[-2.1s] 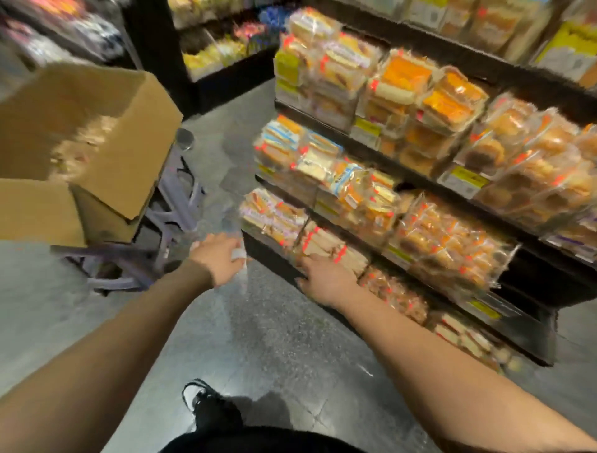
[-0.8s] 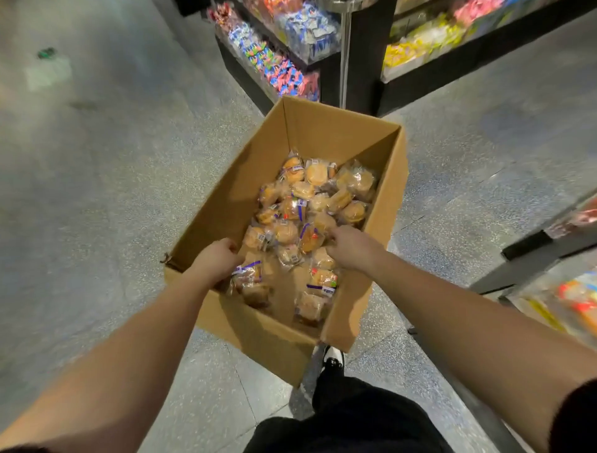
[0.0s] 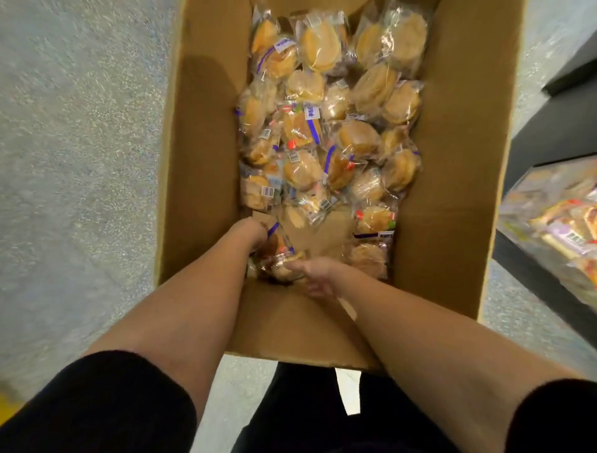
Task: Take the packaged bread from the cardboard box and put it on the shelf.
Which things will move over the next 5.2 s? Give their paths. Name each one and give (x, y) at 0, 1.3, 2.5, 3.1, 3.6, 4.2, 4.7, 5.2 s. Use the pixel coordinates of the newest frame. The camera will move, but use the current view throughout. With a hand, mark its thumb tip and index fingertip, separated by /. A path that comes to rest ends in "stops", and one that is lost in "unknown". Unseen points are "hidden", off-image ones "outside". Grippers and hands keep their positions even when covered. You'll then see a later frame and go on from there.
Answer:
round bread in clear wrapper with blue stripe: (273, 243) (384, 200) hidden hidden hidden hidden hidden hidden
round bread in clear wrapper with blue stripe: (285, 268) outside hidden hidden hidden hidden hidden hidden
left hand: (261, 240)/(256, 235) (420, 185)/(392, 161) unknown
right hand: (284, 265)/(299, 273) (508, 192)/(463, 165) unknown

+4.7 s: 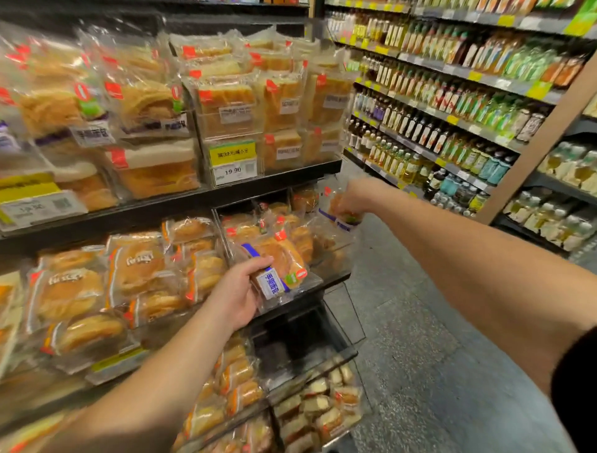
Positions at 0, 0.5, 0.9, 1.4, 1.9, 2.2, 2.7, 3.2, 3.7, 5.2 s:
round bread in clear wrapper with blue stripe: (276, 266) (294, 258) (297, 258) (295, 257) (304, 250) (322, 220) (354, 199) (329, 221) (324, 221) hidden
round bread in clear wrapper with blue stripe: (338, 205) (319, 209) (313, 214) (310, 213) (309, 209) (313, 206) (320, 202) (320, 202) (320, 202) hidden
left hand: (276, 260)/(279, 259) (294, 252)/(294, 251) (295, 252)/(296, 251) (293, 252)/(294, 250) (303, 247)/(303, 243) (326, 218)/(316, 212) (317, 206)/(312, 203) (311, 224)/(300, 211) (315, 218)/(308, 217) outside
right hand: (335, 205)/(350, 204) (319, 208)/(324, 209) (321, 214)/(305, 202) (324, 206)/(313, 200) (323, 205)/(311, 189) (328, 203)/(318, 218) (349, 208)/(362, 199) (325, 226)/(318, 209) (336, 220)/(324, 206) (174, 398)/(180, 361)

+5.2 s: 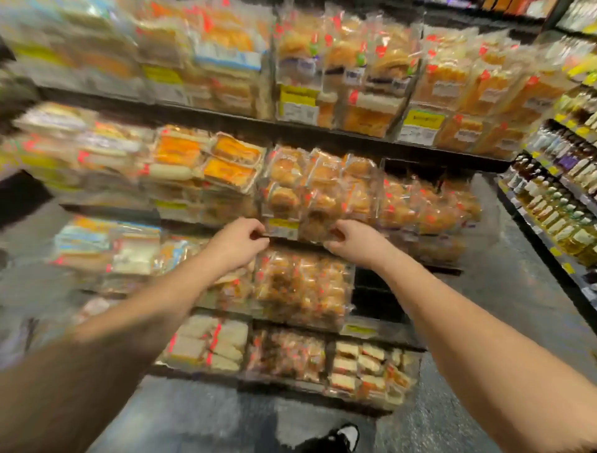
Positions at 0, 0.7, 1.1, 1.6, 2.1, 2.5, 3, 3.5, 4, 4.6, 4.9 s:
left hand: (269, 239)/(266, 239) outside outside outside outside outside outside outside outside outside outside/(50, 438)
right hand: (324, 242)/(328, 231) outside outside outside outside outside outside outside outside outside/(30, 427) outside

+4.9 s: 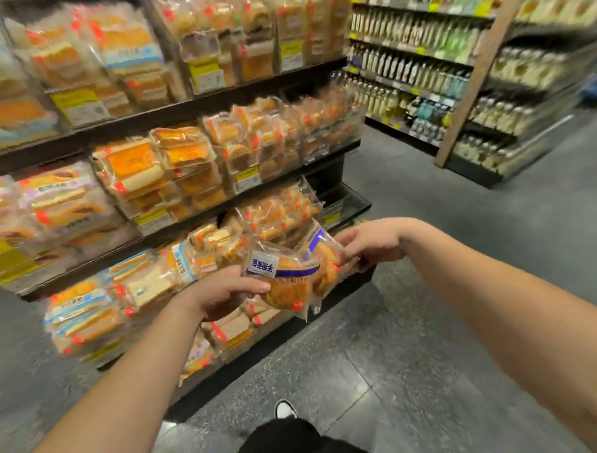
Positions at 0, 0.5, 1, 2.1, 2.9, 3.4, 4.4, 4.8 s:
round bread in clear wrapper with blue stripe: (285, 281) (328, 172) (339, 138) (353, 115) (356, 114) (354, 104) (319, 84) (309, 91)
round bread in clear wrapper with blue stripe: (323, 260) (343, 157) (350, 130) (350, 101) (346, 109) (346, 107) hidden hidden
left hand: (275, 294)/(281, 276) (326, 180)/(326, 182) (334, 145)/(337, 146) (352, 120)/(347, 118) (356, 118)/(348, 117) (355, 109)/(351, 107) (318, 83)/(310, 91) (302, 90)/(285, 90)
right hand: (334, 265)/(320, 260) (354, 148)/(348, 170) (348, 134)/(349, 137) (353, 93)/(338, 91) (355, 101)/(340, 103) (357, 107)/(341, 102) (324, 79)/(324, 88) (316, 90)/(319, 97)

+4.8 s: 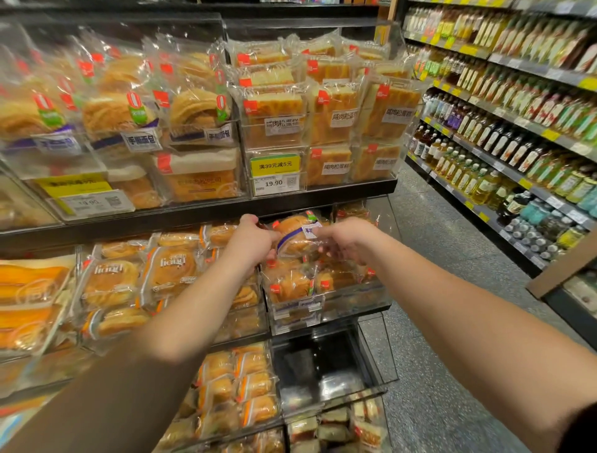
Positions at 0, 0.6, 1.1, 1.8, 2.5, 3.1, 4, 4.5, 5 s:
round bread in clear wrapper with blue stripe: (296, 234) (281, 228) (279, 227) (285, 225) stops
left hand: (279, 233)/(257, 218) (275, 255)/(273, 241) (281, 249)/(266, 244) (206, 298)/(215, 289) outside unknown
right hand: (311, 233)/(316, 243) (295, 234)/(307, 229) (301, 226)/(308, 219) (286, 296)/(293, 276) outside unknown

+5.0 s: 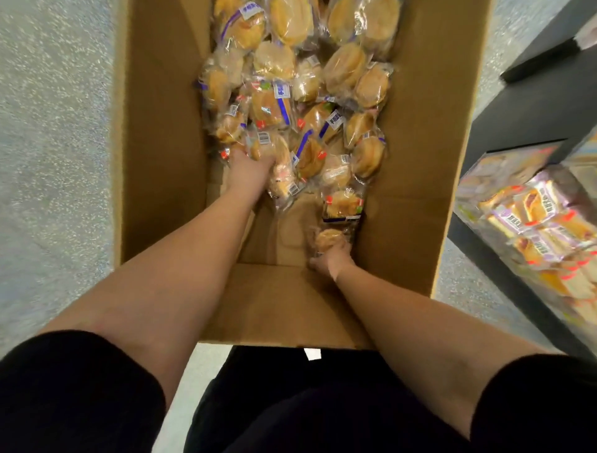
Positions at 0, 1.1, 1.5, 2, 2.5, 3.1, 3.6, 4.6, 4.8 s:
round bread in clear wrapper with blue stripe: (268, 149) (261, 165) (325, 179) (458, 250) outside outside outside outside outside
round bread in clear wrapper with blue stripe: (330, 243) (326, 227) (435, 174) outside outside outside outside outside outside
left hand: (275, 154)/(248, 151) (256, 172)/(261, 176) (349, 221)/(353, 207) (539, 409)/(446, 299) unknown
right hand: (310, 261)/(343, 241) (310, 229)/(306, 225) (458, 222)/(437, 188) outside unknown

